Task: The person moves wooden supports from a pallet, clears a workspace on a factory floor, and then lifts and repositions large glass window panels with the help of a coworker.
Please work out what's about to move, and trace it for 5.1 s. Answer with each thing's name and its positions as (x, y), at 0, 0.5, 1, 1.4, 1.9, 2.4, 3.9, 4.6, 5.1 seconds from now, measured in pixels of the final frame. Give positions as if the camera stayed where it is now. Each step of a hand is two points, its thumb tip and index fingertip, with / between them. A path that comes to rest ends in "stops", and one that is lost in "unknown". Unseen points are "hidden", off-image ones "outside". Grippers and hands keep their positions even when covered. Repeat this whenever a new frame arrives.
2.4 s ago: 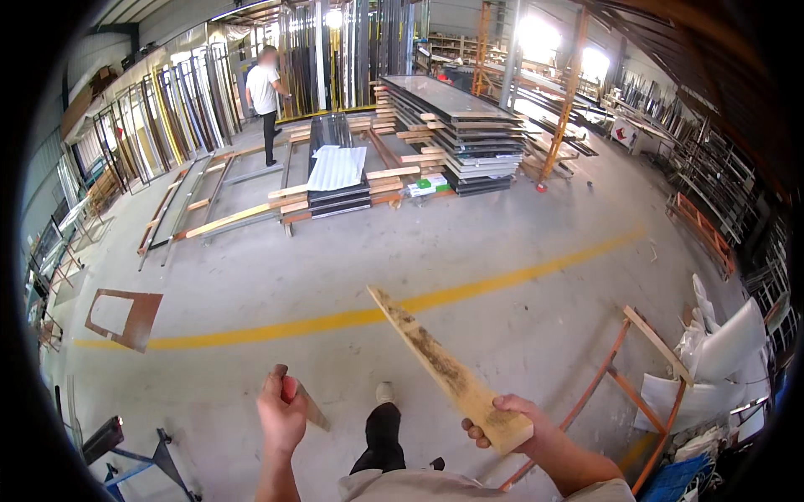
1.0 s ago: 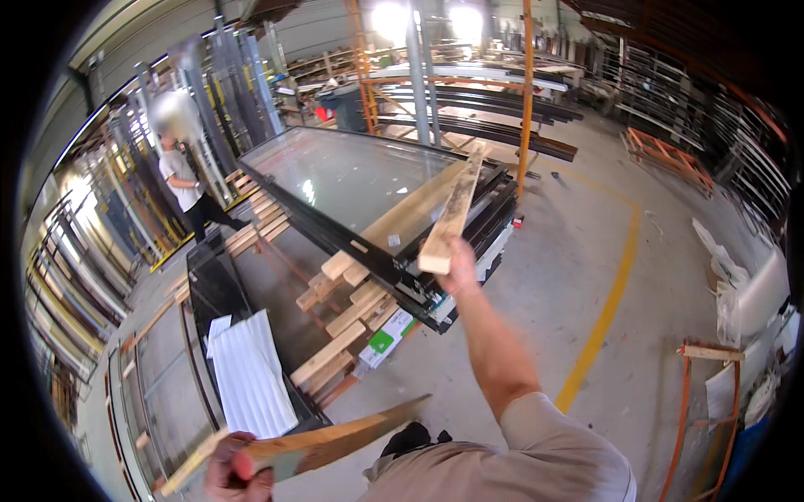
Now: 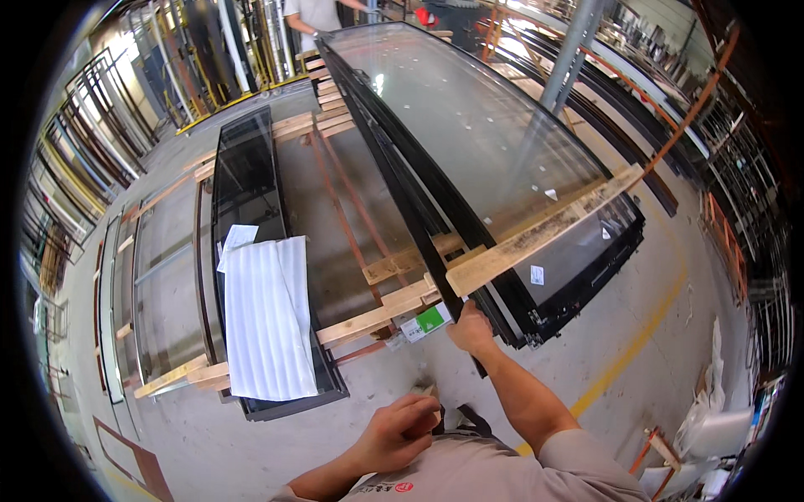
green-tinted wooden plank: (431, 404) (436, 403) (442, 401) (446, 400) (575, 208) (593, 203) (316, 76) (379, 25) (379, 25)
long black frame strip: (400, 195) (383, 199) (424, 161) (438, 166) (438, 166) (438, 166) (438, 166) (402, 136) (431, 133)
left hand: (428, 435)/(438, 407) (424, 425)/(428, 395) (466, 426)/(473, 396) (515, 435)/(529, 402) (580, 370)/(553, 315) (492, 436)/(487, 410) (314, 77)/(307, 80) (416, 163)/(425, 167) (444, 174)/(450, 172)
right hand: (449, 326)/(468, 311) (458, 343)/(469, 338) (508, 297)/(522, 292) (501, 355)/(508, 306) (627, 353)/(654, 309) (767, 146)/(747, 132) (545, 322)/(564, 309) (513, 359)/(526, 343) (544, 389)/(554, 382)

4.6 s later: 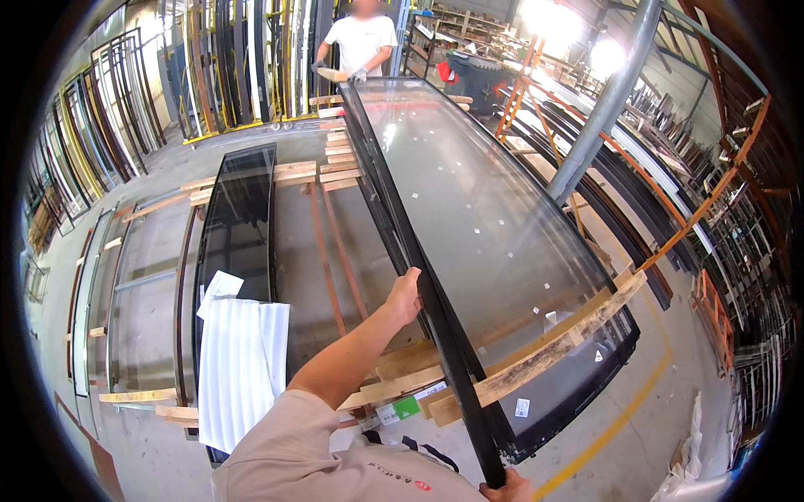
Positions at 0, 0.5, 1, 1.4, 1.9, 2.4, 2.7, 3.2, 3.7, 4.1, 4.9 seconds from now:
dark-stained wooden plank: (559, 349) (559, 349) (559, 349) (559, 349) (559, 349) (559, 349) (559, 349) (559, 349) (559, 349) (559, 349) (591, 358)
long black frame strip: (408, 251) (444, 279) (420, 293) (418, 269) (401, 242) (484, 323) (505, 366) (529, 372) (529, 372) (529, 372) (596, 374)
black-framed glass panel with stickers: (484, 226) (484, 226) (484, 226) (484, 226) (484, 226) (484, 226) (484, 226) (484, 226) (484, 226) (497, 236) (519, 250)
left hand: (418, 274)/(427, 280) (448, 306)/(455, 304) (439, 329)/(444, 328) (444, 324)/(449, 323) (416, 271)/(419, 271) (421, 321)/(425, 326) (444, 430)/(449, 431) (470, 434)/(470, 435) (463, 484)/(468, 473) (508, 452)/(511, 445) (515, 450)/(521, 449)
right hand: (486, 484)/(501, 469) outside outside outside (488, 473)/(507, 460) (497, 438)/(516, 426) (484, 452)/(498, 442) (563, 430)/(561, 425) (634, 344)/(620, 347) (620, 326)/(606, 325) (661, 341)/(653, 334)

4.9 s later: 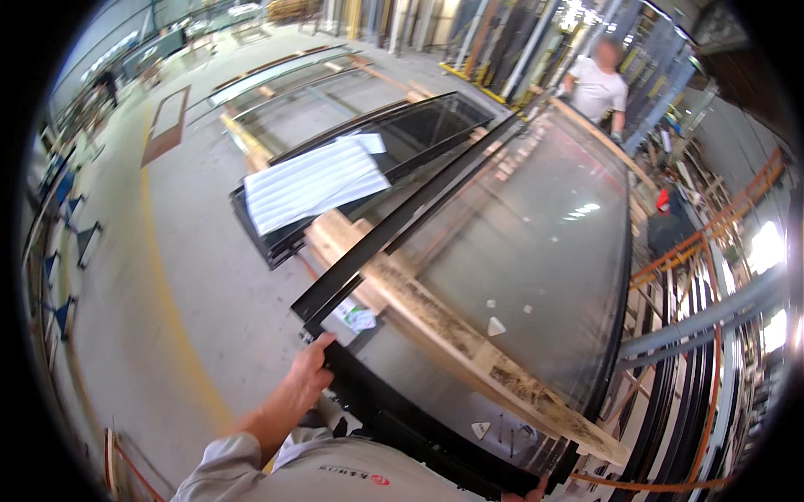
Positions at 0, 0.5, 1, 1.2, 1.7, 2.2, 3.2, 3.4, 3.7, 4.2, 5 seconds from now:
dark-stained wooden plank: (465, 345) (457, 338) (461, 346) (466, 346) (462, 340) (444, 344) (410, 347) (405, 349) (402, 350) (400, 344) (441, 343)
long black frame strip: (421, 201) (384, 218) (384, 206) (394, 214) (470, 172) (495, 147) (489, 193) (486, 200) (483, 207) (492, 230) (573, 209)
black-framed glass panel with stickers: (528, 264) (531, 244) (513, 224) (504, 229) (490, 225) (480, 209) (444, 255) (439, 259) (438, 261) (429, 269) (504, 206)
left hand: (332, 336)/(335, 344) (334, 334)/(343, 333) (325, 334)/(332, 333) (326, 340)/(331, 342) (310, 332)/(312, 336) (289, 326)/(297, 329) (257, 301)/(262, 306) (253, 303)/(259, 308) (249, 302)/(255, 307) (266, 317)/(272, 321) (343, 388)/(347, 391)
right hand: (536, 474)/(538, 464) (527, 472)/(535, 459) (520, 470)/(530, 455) (515, 470)/(532, 453) (520, 444)/(506, 437) (498, 436)/(487, 432) (454, 416)/(438, 411) (450, 418)/(433, 412) (445, 415)/(428, 410) (459, 406)/(445, 402) (452, 364)/(459, 349)

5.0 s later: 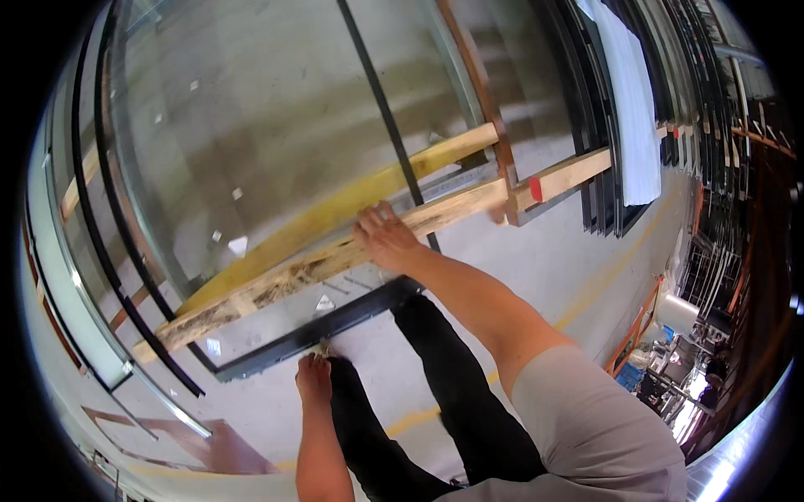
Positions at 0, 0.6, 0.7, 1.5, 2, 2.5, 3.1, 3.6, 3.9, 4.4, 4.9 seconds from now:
dark-stained wooden plank: (314, 266) (411, 191) stops
wide black-framed glass panel: outside outside outside outside outside outside outside outside (742, 113) (741, 100) (752, 116)
left hand: (308, 364)/(314, 359) (340, 463)/(344, 462) (341, 462)/(342, 454) (532, 352)/(527, 355) (694, 270)/(690, 272) (721, 212)/(719, 214) (729, 196)/(727, 201) (721, 210)/(720, 209) (724, 202)/(724, 198) (724, 193)/(723, 189) (736, 194)/(735, 191)
right hand: (367, 246)/(357, 220) (424, 262)/(416, 237) (466, 305)/(460, 284) (568, 395)/(563, 395) (642, 340)/(639, 338) (672, 315)/(668, 315) (695, 255)/(694, 256) (725, 194)/(721, 194) (735, 172)/(730, 168) (730, 163)/(728, 163) (735, 165)/(730, 160)

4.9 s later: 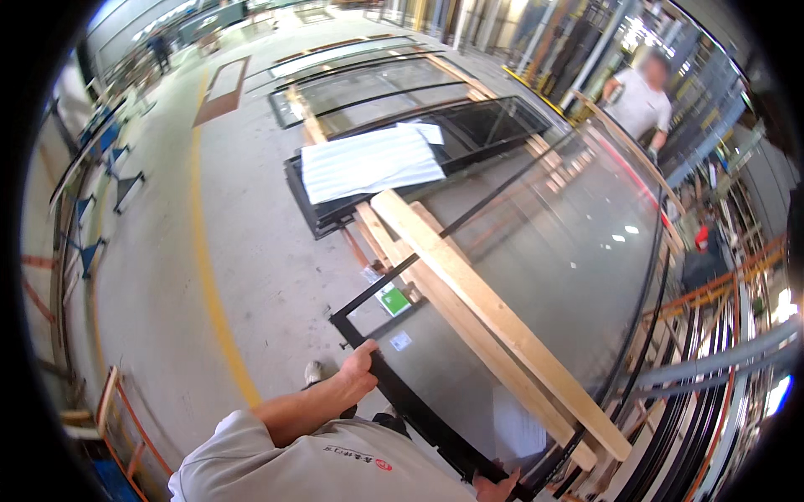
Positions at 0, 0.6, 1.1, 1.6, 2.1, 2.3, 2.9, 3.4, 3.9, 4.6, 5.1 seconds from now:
wide black-framed glass panel: (546, 270) (482, 178) (395, 112) (360, 80) (344, 68) (345, 65) (331, 84) (324, 96) (321, 98) (373, 90) (373, 90)
left hand: (378, 343)/(385, 346) (294, 193)/(297, 199) (261, 128)/(260, 132) (259, 94)/(259, 96) (255, 91)/(254, 92) (258, 85)/(258, 86) (262, 91)/(261, 92) (263, 103)/(263, 105) (265, 108)/(265, 109) (253, 111)/(253, 111) (266, 98)/(264, 99)
right hand: (501, 470)/(501, 466) (456, 356)/(443, 354) (322, 219)/(310, 218) (282, 140)/(283, 139) (271, 119)/(268, 124) (275, 113)/(271, 117) (274, 115)/(273, 116) (280, 125)/(277, 127) (281, 130)/(278, 135) (243, 134)/(239, 137) (213, 132)/(209, 139)

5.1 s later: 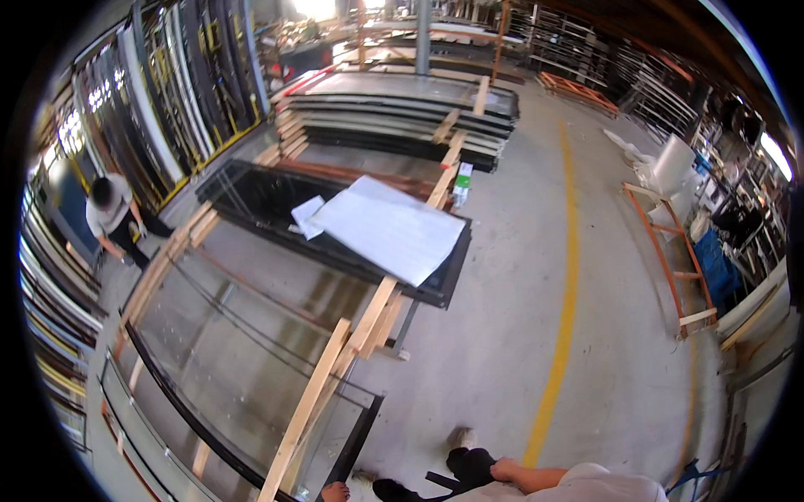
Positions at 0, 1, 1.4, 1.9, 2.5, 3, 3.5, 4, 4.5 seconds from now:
black-framed glass panel with paper sheet: (402, 90) (402, 90) (402, 90) (402, 90) (443, 104) (427, 101) (431, 93) (434, 106) (388, 144)
left hand: (344, 483)/(348, 487) (513, 267)/(510, 273) (532, 207)/(534, 211) (506, 154)/(511, 155) (510, 160)/(508, 161) (503, 152)/(501, 152) (507, 144)/(508, 149) (497, 170)/(500, 174) (473, 233)/(476, 237)
right hand: (490, 464)/(500, 464) (592, 358)/(593, 361) (592, 299)/(593, 301) (571, 173)/(571, 176) (512, 112)/(513, 118) (504, 109)/(502, 117) (507, 105)/(504, 110) (495, 124)/(491, 129) (473, 161)/(471, 171)

